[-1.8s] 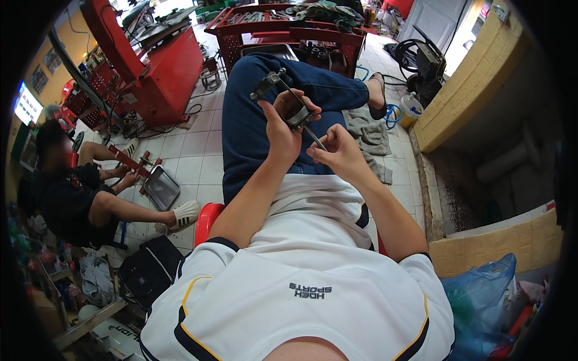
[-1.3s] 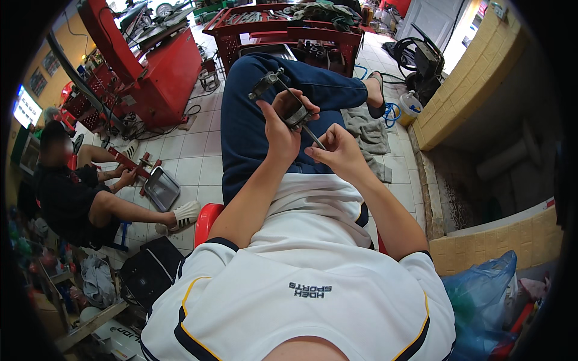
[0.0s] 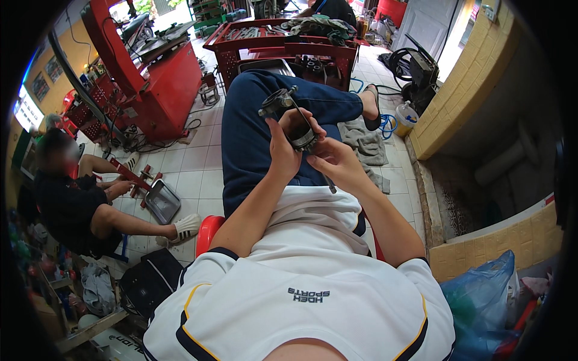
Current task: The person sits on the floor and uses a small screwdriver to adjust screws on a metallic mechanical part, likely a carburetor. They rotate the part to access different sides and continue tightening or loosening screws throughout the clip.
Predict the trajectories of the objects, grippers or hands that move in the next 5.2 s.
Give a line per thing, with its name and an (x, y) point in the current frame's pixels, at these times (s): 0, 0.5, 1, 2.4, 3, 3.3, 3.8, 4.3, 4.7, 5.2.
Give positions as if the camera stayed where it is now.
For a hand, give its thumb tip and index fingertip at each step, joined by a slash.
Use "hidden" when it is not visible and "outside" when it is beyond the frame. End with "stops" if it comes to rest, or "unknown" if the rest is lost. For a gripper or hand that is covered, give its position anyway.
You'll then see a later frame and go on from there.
metal puller tool with bolted ring and threaded rod: (294, 125) (309, 144) (308, 146) (305, 139) (301, 135) (302, 136) (297, 134) (298, 134) (299, 136) (292, 131)
left hand: (261, 119)/(308, 115) (290, 167)/(326, 133) (295, 173)/(330, 137) (281, 165)/(328, 132) (277, 155)/(323, 127) (278, 157)/(323, 127) (272, 157)/(323, 125) (274, 157)/(322, 126) (274, 158)/(322, 127) (264, 156)/(318, 122)
right hand: (310, 159)/(310, 148) (318, 168)/(316, 155) (316, 169)/(314, 141) (313, 169)/(316, 142) (317, 175)/(320, 160) (312, 175)/(320, 155) (316, 175)/(315, 160) (317, 175)/(321, 163) (311, 176)/(325, 160) (315, 177)/(315, 164)

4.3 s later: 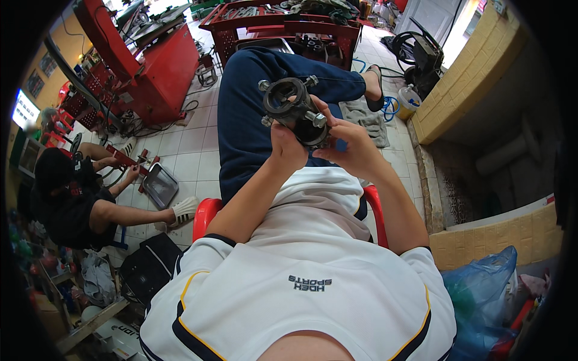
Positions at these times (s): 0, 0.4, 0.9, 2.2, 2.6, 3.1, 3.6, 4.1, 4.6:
metal puller tool with bolted ring and threaded rod: (297, 112) (299, 114) (291, 109) (268, 111) (269, 110) (269, 109) (263, 105) stops
left hand: (271, 135)/(324, 103) (272, 137)/(324, 104) (260, 134)/(319, 99) (225, 135)/(288, 92) (223, 127)/(285, 91) (224, 122)/(284, 90) (221, 118)/(277, 87) (220, 118)/(275, 86) (225, 116)/(273, 82)
right hand: (318, 156)/(322, 143) (312, 156)/(326, 140) (316, 157)/(315, 144) (318, 136)/(317, 143) (312, 146)/(321, 140) (313, 142)/(317, 138) (309, 147)/(319, 129) (311, 143)/(317, 137) (313, 139)/(331, 136)

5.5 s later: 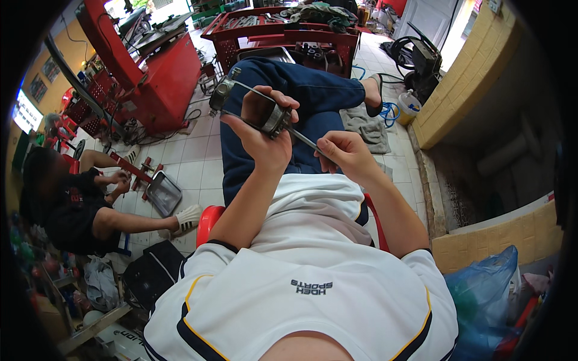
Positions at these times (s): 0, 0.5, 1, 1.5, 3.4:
metal puller tool with bolted ring and threaded rod: (256, 107) (260, 93) (289, 112) (304, 122) (311, 123)
left hand: (213, 120)/(265, 90) (231, 103)/(265, 72) (313, 137)/(278, 83) (323, 152)/(292, 89) (321, 146)/(297, 92)
right hand: (320, 140)/(318, 157) (337, 119)/(331, 123) (363, 81)/(334, 116) (348, 110)/(343, 104) (351, 114)/(352, 82)

